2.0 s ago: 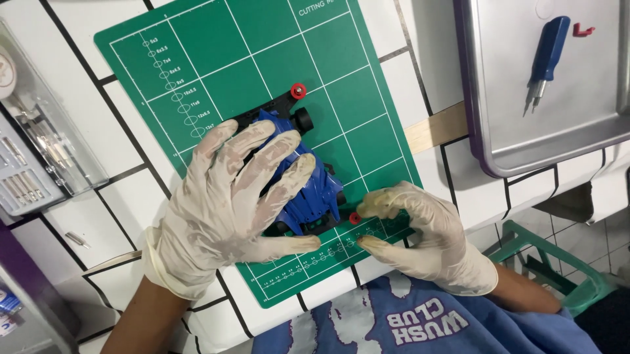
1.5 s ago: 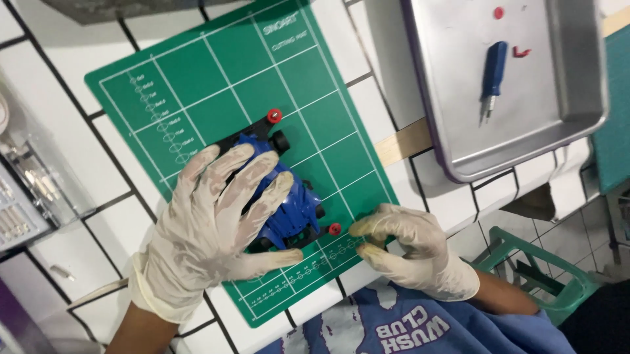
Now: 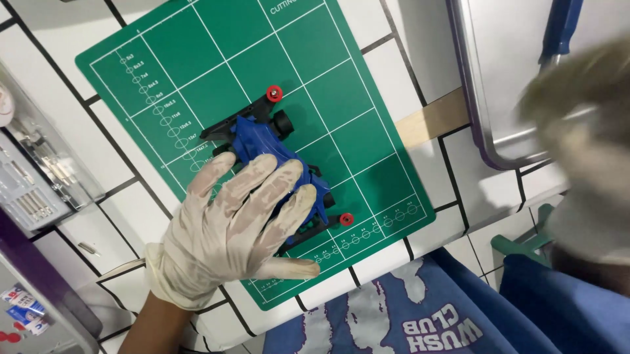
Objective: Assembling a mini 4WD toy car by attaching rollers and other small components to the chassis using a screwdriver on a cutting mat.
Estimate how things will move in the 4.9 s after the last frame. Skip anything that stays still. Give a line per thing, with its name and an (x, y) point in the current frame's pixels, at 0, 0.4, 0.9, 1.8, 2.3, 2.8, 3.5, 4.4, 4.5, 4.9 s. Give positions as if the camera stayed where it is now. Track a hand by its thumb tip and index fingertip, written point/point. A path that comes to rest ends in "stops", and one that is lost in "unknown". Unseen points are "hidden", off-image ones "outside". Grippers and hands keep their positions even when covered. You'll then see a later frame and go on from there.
blue mini 4WD toy car: (277, 175) (277, 175) (277, 175) (277, 175) (277, 175) (274, 163) (253, 159) (247, 160) stops
small metal screw: hidden (346, 220) (334, 219) (332, 222) hidden hidden (316, 206) hidden hidden hidden
left hand: (325, 281)/(311, 186) (328, 278)/(312, 188) (332, 278)/(308, 182) (326, 277)/(308, 184) (313, 271)/(309, 197) (298, 216)/(306, 195) (297, 217)/(291, 182) (288, 214)/(289, 186) (288, 213)/(289, 186) (286, 210)/(285, 181)
right hand: (508, 172)/(482, 162) (356, 224)/(360, 212) (347, 227)/(355, 219) (339, 228)/(347, 225) (362, 203)/(374, 196) (360, 199)/(367, 182) (331, 208)/(330, 173) (328, 207)/(326, 172) (329, 205)/(329, 178) (329, 207)/(332, 179)

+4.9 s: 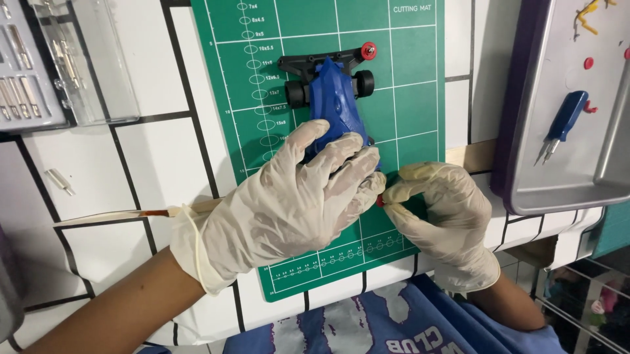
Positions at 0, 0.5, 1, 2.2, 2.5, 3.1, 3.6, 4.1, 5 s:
left hand: (360, 195)/(378, 165) (344, 184)/(381, 169) (357, 192)/(377, 161) (347, 195)/(380, 171) (361, 198)/(374, 155) (373, 202)/(371, 154) (368, 209)/(382, 163) (372, 208)/(392, 172) (361, 208)/(387, 169)
right hand: (388, 203)/(410, 177) (388, 197)/(407, 186) (391, 191)/(396, 192) (390, 194)/(394, 191) (379, 192)/(388, 194) (398, 193)/(398, 187) (394, 193)/(397, 189) (390, 197)/(383, 185) outside

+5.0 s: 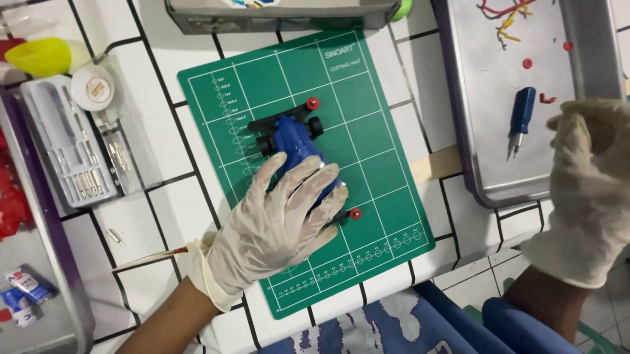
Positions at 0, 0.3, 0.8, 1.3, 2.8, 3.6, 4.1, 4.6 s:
blue-handled screwdriver: (521, 118) (519, 116) (537, 129) (394, 187) (383, 225) (394, 235) (386, 236) (381, 232)
left hand: (342, 225)/(345, 188) (339, 225)/(347, 192) (335, 215)/(354, 205) (332, 213)/(356, 204) (336, 217)/(361, 200) (348, 213)/(349, 185) (340, 208)/(349, 198) (347, 212)/(349, 197)
right hand: (559, 123)/(562, 112) (506, 117)/(527, 127) (530, 139)/(534, 105) (393, 198)/(381, 183) (403, 231)/(371, 216) (393, 245)/(388, 238) (409, 262)/(382, 236) (401, 268)/(397, 246)

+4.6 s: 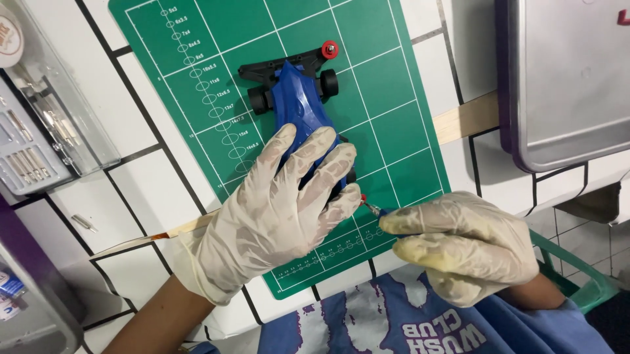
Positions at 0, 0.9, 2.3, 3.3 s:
blue-handled screwdriver: (399, 223) (403, 207) (596, 75) (578, 69)
left hand: (355, 195)/(358, 177) (355, 194)/(368, 173) (351, 201)/(371, 155) outside/(258, 197)
right hand: (421, 259)/(420, 243) (412, 217)/(424, 200) (612, 28)/(629, 14) outside

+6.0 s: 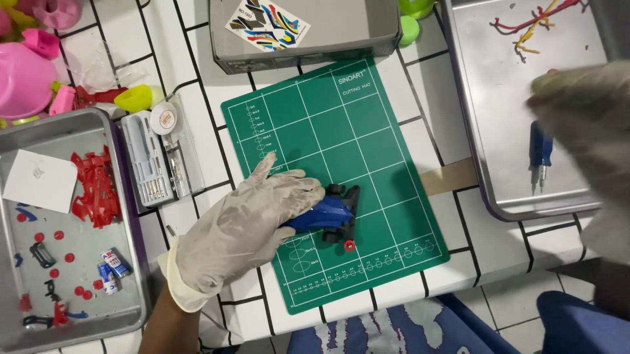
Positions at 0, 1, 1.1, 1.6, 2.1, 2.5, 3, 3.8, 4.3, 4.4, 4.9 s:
blue mini 4WD toy car: (300, 209) (320, 207) (320, 207) (320, 207) (320, 207) (320, 207) (320, 207) (320, 207) (324, 217) stops
left hand: (292, 229)/(324, 192) (363, 239)/(347, 197) (363, 236)/(350, 195) (362, 236)/(352, 197) (363, 239)/(351, 197) (367, 243)/(347, 200) (363, 239)/(344, 193) (351, 221)/(340, 190) (349, 235)/(348, 202) (351, 236)/(351, 204) (346, 221)/(350, 198)
right hand: (514, 140)/(519, 130) (377, 198)/(380, 185) (376, 200)/(379, 182) (422, 202)/(417, 168) (422, 197)/(413, 173) (422, 194)/(412, 177) (581, 77)/(584, 47) (602, 45)/(592, 31) (457, 160)/(461, 149) (410, 198)/(412, 188) (393, 206)/(397, 198)

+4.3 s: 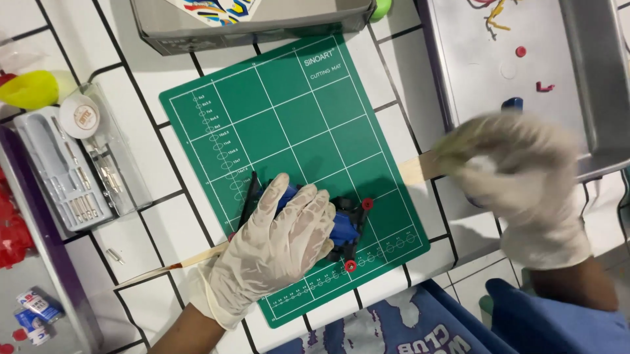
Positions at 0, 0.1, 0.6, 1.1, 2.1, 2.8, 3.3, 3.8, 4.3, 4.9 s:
small metal screw: hidden (380, 195) (370, 198) (368, 199) (367, 202) (367, 199) (369, 199) (364, 199) stops
left hand: (335, 241)/(331, 204) (337, 241)/(334, 206) (330, 226)/(333, 200) (332, 230)/(335, 201) (338, 237)/(335, 203) (340, 236)/(337, 202) (332, 228)/(336, 203) (333, 232)/(333, 203) (327, 221)/(327, 200) (325, 214)/(326, 197)
right hand: (445, 152)/(451, 141) (398, 197)/(402, 187) (377, 203)/(382, 194) (370, 201)/(378, 197) (372, 195)/(378, 194) (373, 188)/(378, 198) (379, 188)/(381, 199) (368, 188)/(372, 198) (366, 194)/(371, 200) (366, 197)/(374, 200)

